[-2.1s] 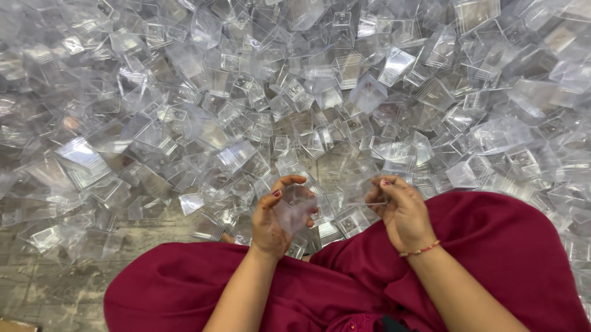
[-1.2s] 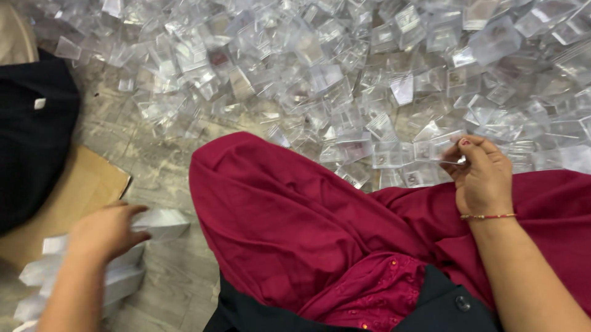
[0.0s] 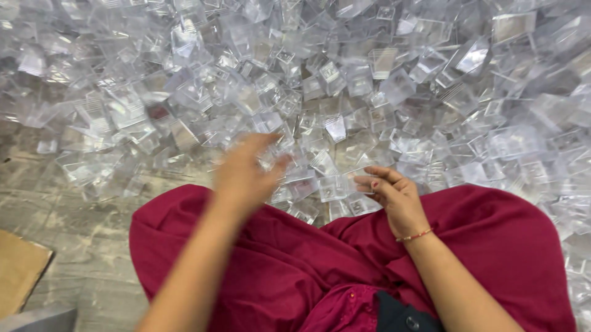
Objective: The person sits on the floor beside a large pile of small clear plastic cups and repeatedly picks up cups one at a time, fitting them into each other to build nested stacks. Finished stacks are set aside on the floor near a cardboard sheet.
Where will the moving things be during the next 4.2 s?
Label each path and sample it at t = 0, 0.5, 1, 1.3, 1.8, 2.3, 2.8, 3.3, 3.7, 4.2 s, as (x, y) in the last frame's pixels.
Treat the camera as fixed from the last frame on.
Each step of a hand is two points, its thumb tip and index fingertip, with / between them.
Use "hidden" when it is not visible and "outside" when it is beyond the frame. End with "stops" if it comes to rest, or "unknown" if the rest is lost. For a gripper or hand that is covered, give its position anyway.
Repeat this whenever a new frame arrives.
stack of nested clear plastic cups: (349, 183) (337, 186) (324, 180) (333, 191) (329, 186) (323, 184) (328, 190) (321, 179) (333, 186) (331, 187)
clear plastic cup: hidden hidden hidden hidden hidden hidden (372, 165) (360, 151) (342, 186) hidden
left hand: (282, 165)/(271, 145) (343, 188)/(334, 167) (342, 177)/(331, 161) (350, 196)/(334, 164) (345, 192)/(337, 162) (339, 188)/(329, 160) (311, 166)/(336, 165) (340, 181)/(331, 156) (349, 194)/(344, 166) (349, 194)/(340, 160)
right hand: (375, 181)/(367, 171) (368, 195)/(362, 181) (370, 188)/(378, 177) (383, 176)/(383, 175) (355, 166)/(362, 146) (377, 168)/(367, 162) (360, 185)/(365, 169) (373, 157)/(370, 158) (371, 200)/(354, 199) (370, 199)/(358, 196)

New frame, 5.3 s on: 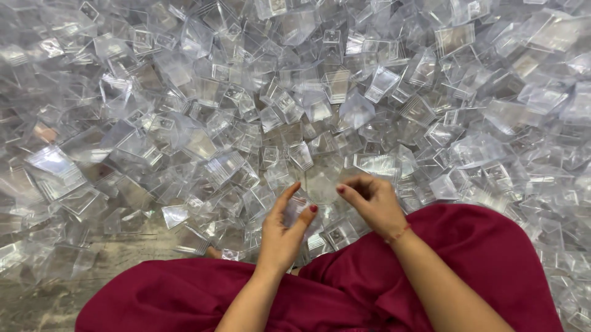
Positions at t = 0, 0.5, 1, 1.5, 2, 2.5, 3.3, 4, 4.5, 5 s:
stack of nested clear plastic cups: (299, 212) (312, 223) (303, 211) (317, 219) (306, 223) (307, 220) (305, 215) (312, 218) (310, 220) (293, 221)
bluish clear plastic cup: (356, 111) (356, 111) (356, 111) (356, 111) (356, 111) (334, 144) hidden hidden hidden hidden
clear plastic cup: (325, 188) (315, 214) hidden hidden hidden hidden hidden hidden hidden hidden
left hand: (313, 209)/(300, 183) (322, 220)/(323, 205) (316, 216)/(297, 182) (335, 225)/(323, 183) (307, 213)/(307, 193) (310, 209)/(308, 189) (293, 191)/(306, 181) (327, 225)/(317, 194) (322, 225)/(311, 188) (278, 201)/(294, 190)
right hand: (341, 194)/(339, 191) (326, 210)/(320, 218) (338, 193)/(341, 172) (348, 222)/(342, 223) (351, 141)/(360, 110) (347, 153)/(356, 146) (358, 183)/(353, 181) (349, 227)/(335, 222) (381, 187)/(370, 181) (348, 180)/(344, 174)

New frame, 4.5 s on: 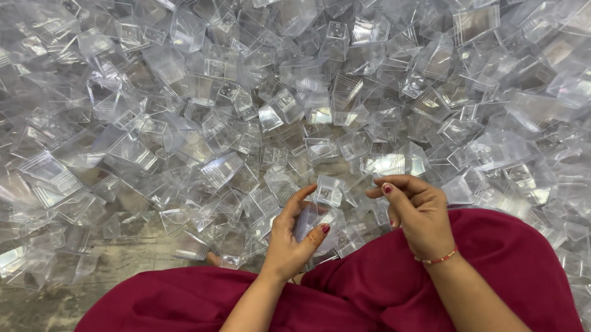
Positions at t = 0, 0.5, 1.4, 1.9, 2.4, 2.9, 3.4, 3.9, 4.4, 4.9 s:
stack of nested clear plastic cups: (313, 221) (295, 224) hidden hidden hidden hidden hidden hidden hidden hidden
stack of nested clear plastic cups: hidden hidden (328, 181) (325, 175) (313, 199) (309, 207) (308, 202) (311, 212) (318, 230) (308, 223)
left hand: (326, 228)/(314, 187) (279, 203)/(297, 191) (106, 327)/(97, 326) (262, 191)/(264, 172) (318, 218)/(304, 176) (325, 213)/(310, 188) (317, 209)/(307, 185) (321, 211)/(314, 185) (315, 212)/(323, 207) (314, 203)/(314, 193)
right hand: (389, 187)/(377, 180) (354, 178)/(350, 171) (333, 197)/(333, 184) (340, 175)/(334, 171) (343, 197)/(327, 200) (330, 220)/(316, 208) (342, 207)/(324, 200) (341, 214)/(317, 207) (342, 204)/(328, 194) (328, 168)/(307, 154)

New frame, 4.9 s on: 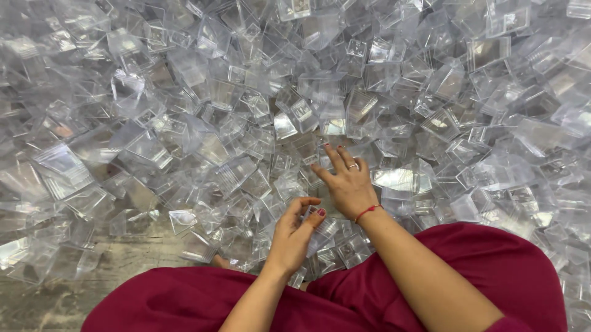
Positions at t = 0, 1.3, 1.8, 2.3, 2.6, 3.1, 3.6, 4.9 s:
stack of nested clear plastic cups: (312, 232) (325, 209) (319, 220) (321, 236) (311, 217) (315, 222) (319, 229) outside
clear plastic cup: hidden hidden hidden (343, 159) (328, 191) hidden hidden hidden
left hand: (320, 213)/(320, 202) (336, 208)/(322, 177) (319, 207)/(316, 191) (323, 218)/(326, 208) (327, 210)/(311, 183) (337, 231)/(325, 186) (317, 221)/(317, 189) outside
right hand: (333, 179)/(314, 164) (358, 201)/(347, 212) (335, 208)/(324, 202) (359, 145)/(356, 140) (363, 195)/(345, 186) (367, 209)/(359, 201) (375, 196)/(363, 185) (354, 193)/(350, 178)

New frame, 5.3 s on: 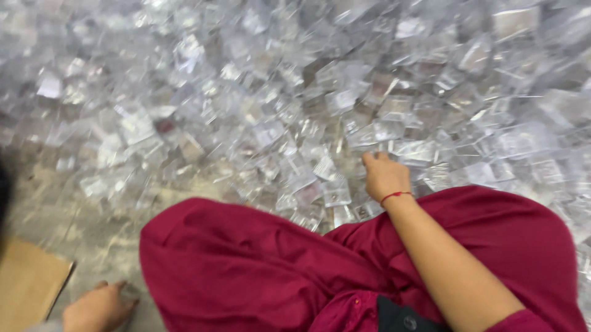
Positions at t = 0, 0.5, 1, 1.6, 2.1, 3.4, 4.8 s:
stack of nested clear plastic cups: (355, 166) (341, 165) (330, 172) (329, 184) (329, 171) (325, 178) (185, 203)
left hand: (142, 287)/(126, 272) (320, 166)/(321, 155) (339, 185)/(331, 149) (348, 190)/(324, 159) (348, 168)/(340, 155) (343, 179)/(330, 159) (147, 203)/(176, 167)
right hand: (373, 173)/(368, 161) (362, 177)/(357, 176) (359, 172)/(345, 168) (358, 195)/(347, 193) (345, 116)/(344, 90) (375, 176)/(370, 175) (385, 157)/(379, 156)

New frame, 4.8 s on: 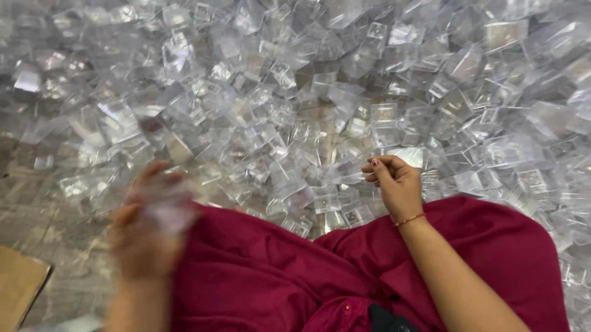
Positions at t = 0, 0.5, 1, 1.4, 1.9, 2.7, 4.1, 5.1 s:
stack of nested clear plastic cups: (171, 207) outside outside outside outside hidden hidden hidden
stack of nested clear plastic cups: (349, 172) (356, 168) (357, 167) (358, 167) (361, 163) (351, 173) (325, 185) (322, 192)
clear plastic cup: hidden hidden hidden hidden hidden hidden (369, 181) (346, 182)
left hand: (130, 207)/(162, 169) outside/(40, 325) outside/(71, 316) outside/(89, 328) outside (300, 145)/(297, 134) (351, 202)/(324, 152) (342, 197)/(331, 177)
right hand: (376, 162)/(370, 161) (378, 157)/(372, 157) (378, 158)/(374, 158) (379, 156)/(375, 156) (382, 154)/(378, 156) (373, 174)/(379, 160) (367, 191)/(385, 169) (377, 188)/(363, 186)

